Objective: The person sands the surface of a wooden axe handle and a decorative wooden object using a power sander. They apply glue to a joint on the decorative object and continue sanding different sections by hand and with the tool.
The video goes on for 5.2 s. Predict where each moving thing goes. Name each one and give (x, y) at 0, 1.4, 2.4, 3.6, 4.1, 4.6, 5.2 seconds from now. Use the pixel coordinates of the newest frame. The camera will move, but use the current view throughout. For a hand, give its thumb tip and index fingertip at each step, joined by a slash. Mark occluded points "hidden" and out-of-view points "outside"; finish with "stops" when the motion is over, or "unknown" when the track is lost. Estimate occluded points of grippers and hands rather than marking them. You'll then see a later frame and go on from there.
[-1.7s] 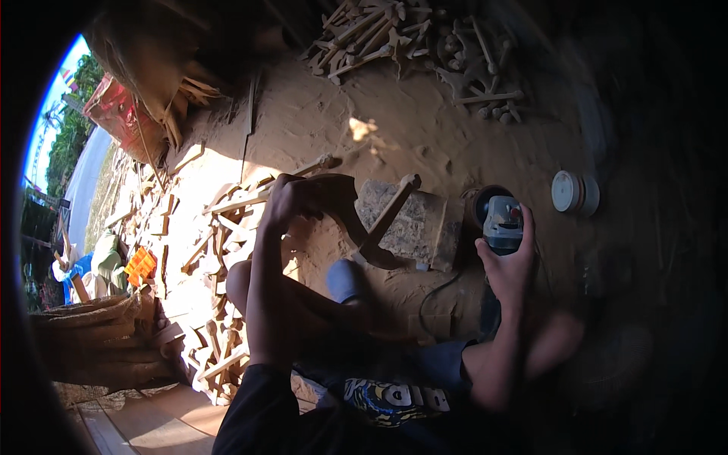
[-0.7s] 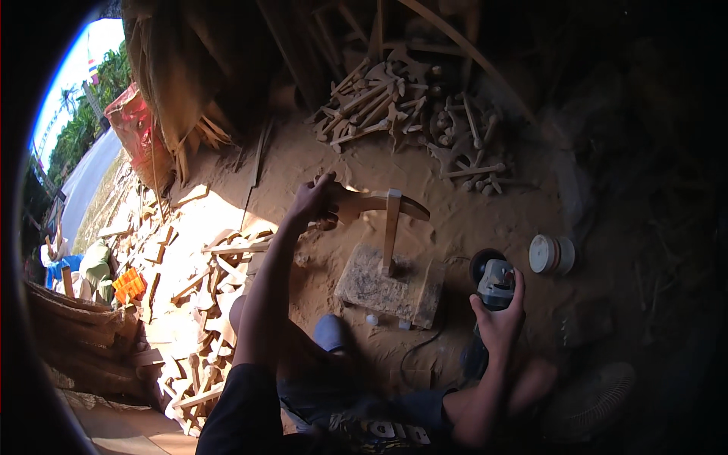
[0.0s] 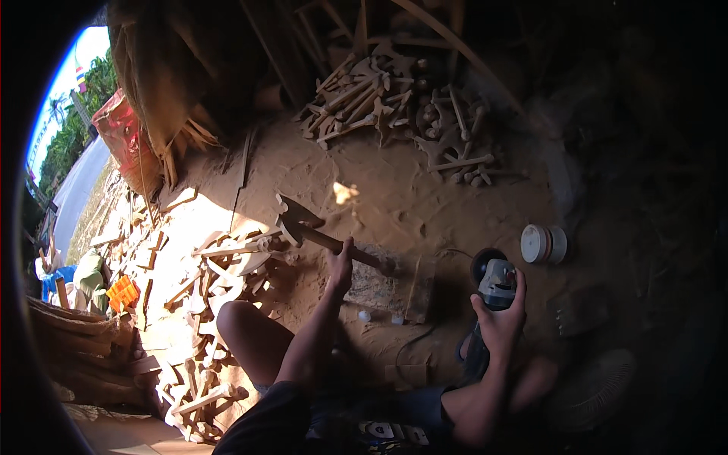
wooden toy axe: (318, 238) (280, 173) (303, 194) (295, 197) (219, 198) (240, 243) (245, 237)
angle grinder with sanding disc: (495, 293) (415, 269) (419, 281) (414, 283) (359, 287) (326, 280) (307, 259)
left hand: (349, 246)/(345, 241) (271, 188)/(321, 207) (329, 198)/(325, 210) (315, 215)/(316, 209) (234, 195)/(228, 194) (221, 202)/(219, 199) (223, 200)/(225, 197)
right hand: (476, 300)/(516, 270) (454, 285)/(490, 260) (458, 288)/(491, 265) (455, 289)/(487, 265) (425, 274)/(394, 274) (374, 307)/(382, 302) (326, 319)/(325, 317)

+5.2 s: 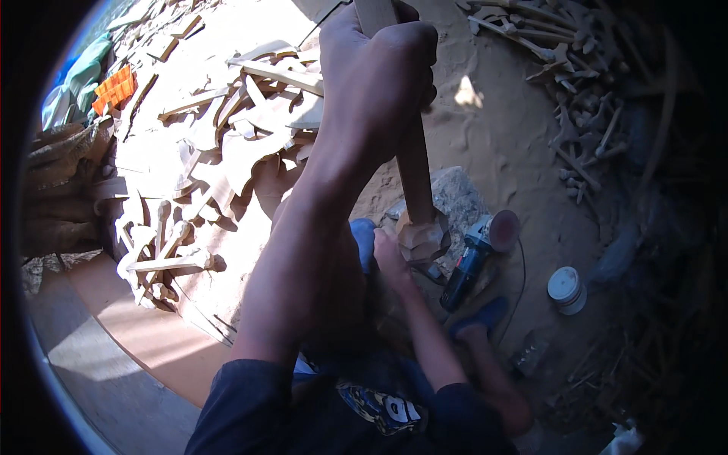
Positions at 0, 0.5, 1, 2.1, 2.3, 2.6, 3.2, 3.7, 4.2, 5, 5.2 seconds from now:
wooden toy axe: (413, 154) (422, 152) (442, 161) (480, 44) (479, 43) (443, 28) (460, 28) (445, 29) (471, 49) stops
small white glue bottle: (410, 251) (410, 251) (410, 251) (410, 251) (410, 251) (410, 251) (412, 253) (455, 289) (608, 252) (585, 224) (587, 221)
left hand: (415, 43)/(413, 37) (439, 47)/(435, 38) (465, 53)/(459, 41) (531, 92)/(519, 83) (529, 96)/(518, 84) (515, 96)/(495, 54) (532, 106)/(514, 59) (515, 96)/(492, 56) (532, 109)/(511, 70) (528, 99)/(508, 67) (529, 98)/(510, 66)
right hand: (374, 237)/(374, 232) (385, 218)/(385, 217) (392, 244)/(391, 245) (479, 247)/(533, 212) (497, 260)/(538, 238) (407, 285)/(422, 274) (405, 252)/(412, 249) (442, 295)/(459, 277) (599, 269)/(626, 238) (591, 246)/(608, 218) (592, 243)/(608, 215)

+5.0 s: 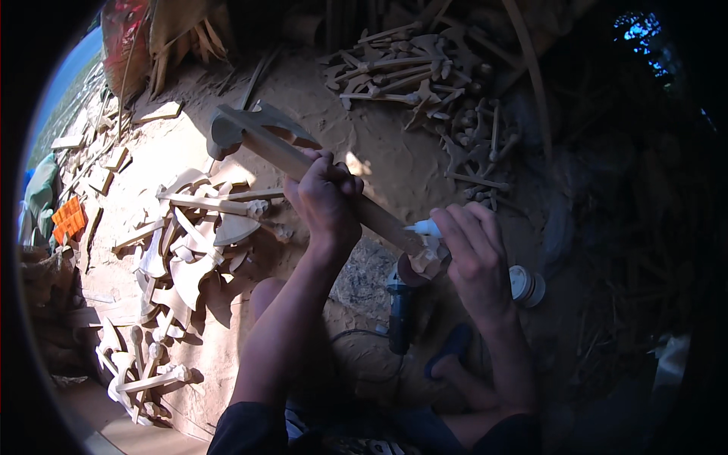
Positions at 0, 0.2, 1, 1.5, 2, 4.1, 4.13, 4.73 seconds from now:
wooden toy axe: (284, 157) (285, 156) (285, 141) (310, 149) (413, 178) (452, 280) (450, 282) (441, 282)
angle grinder with sanding disc: (400, 305) (400, 305) (400, 305) (400, 305) (400, 305) (489, 320) (484, 320) (464, 317)
small white glue bottle: (427, 227) (428, 225) (407, 324) (349, 324) hidden (360, 325) stops
left hand: (336, 169)/(319, 153) (336, 168)/(319, 152) (332, 162)/(315, 148) (348, 171)/(335, 161) (420, 215)/(421, 201) (434, 265)/(423, 270) (433, 267)/(422, 271) (432, 270)/(419, 274)
right hand: (449, 240)/(441, 212) (448, 238)/(441, 210) (401, 332)/(410, 320) (343, 326)/(350, 319) (401, 352)/(396, 305) (483, 325)/(503, 311) (480, 326)/(499, 312) (459, 323)/(479, 306)

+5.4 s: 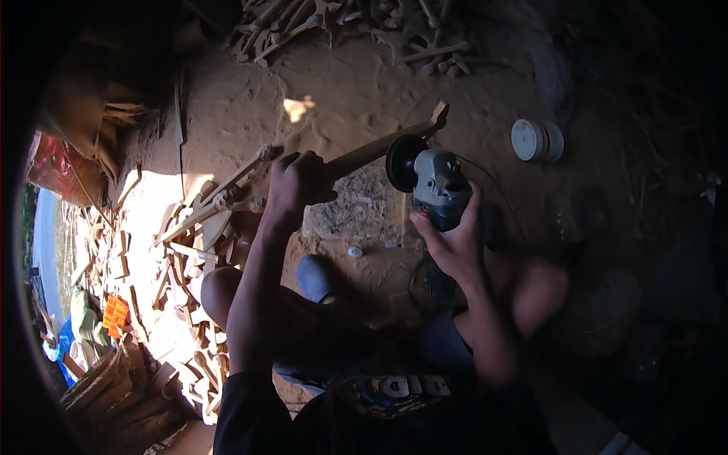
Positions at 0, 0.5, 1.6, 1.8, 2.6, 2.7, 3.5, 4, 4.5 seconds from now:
wooden toy axe: (373, 151) (370, 166) (374, 155) (366, 163) (389, 196) (394, 198) (396, 204) (368, 197) (386, 192)
angle grinder with sanding disc: (439, 196) (436, 192) (438, 197) (434, 203) (526, 239) (536, 243) (541, 250) (518, 232) (442, 239)
left hand: (331, 182)/(322, 177) (327, 165)/(336, 178) (320, 162)/(326, 176) (319, 165)/(324, 178) (354, 251)/(358, 247) (364, 258)/(363, 255) (387, 261)/(372, 257) (349, 257)/(343, 243) (363, 231)/(365, 206)
right hand: (418, 214)/(453, 181) (406, 218)/(449, 178) (409, 221)/(449, 180) (409, 225)/(449, 183) (523, 229)/(525, 209) (537, 234)/(534, 213) (546, 244)/(548, 222) (501, 236)/(531, 220) (436, 258)/(461, 223)

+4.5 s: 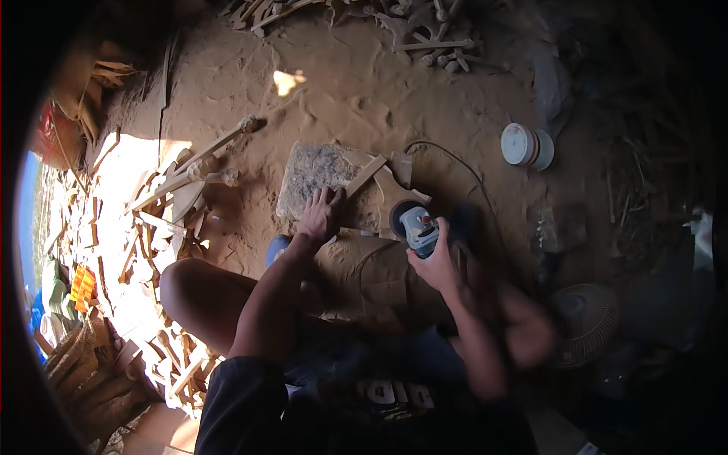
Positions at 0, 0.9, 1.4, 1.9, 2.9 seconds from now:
angle grinder with sanding disc: (420, 232) (394, 272) (399, 270) (428, 261) (461, 241)
right hand: (412, 251)/(441, 217) (389, 288)/(414, 260) (392, 285)/(421, 260) (414, 274)/(447, 253) (445, 252)/(477, 235)

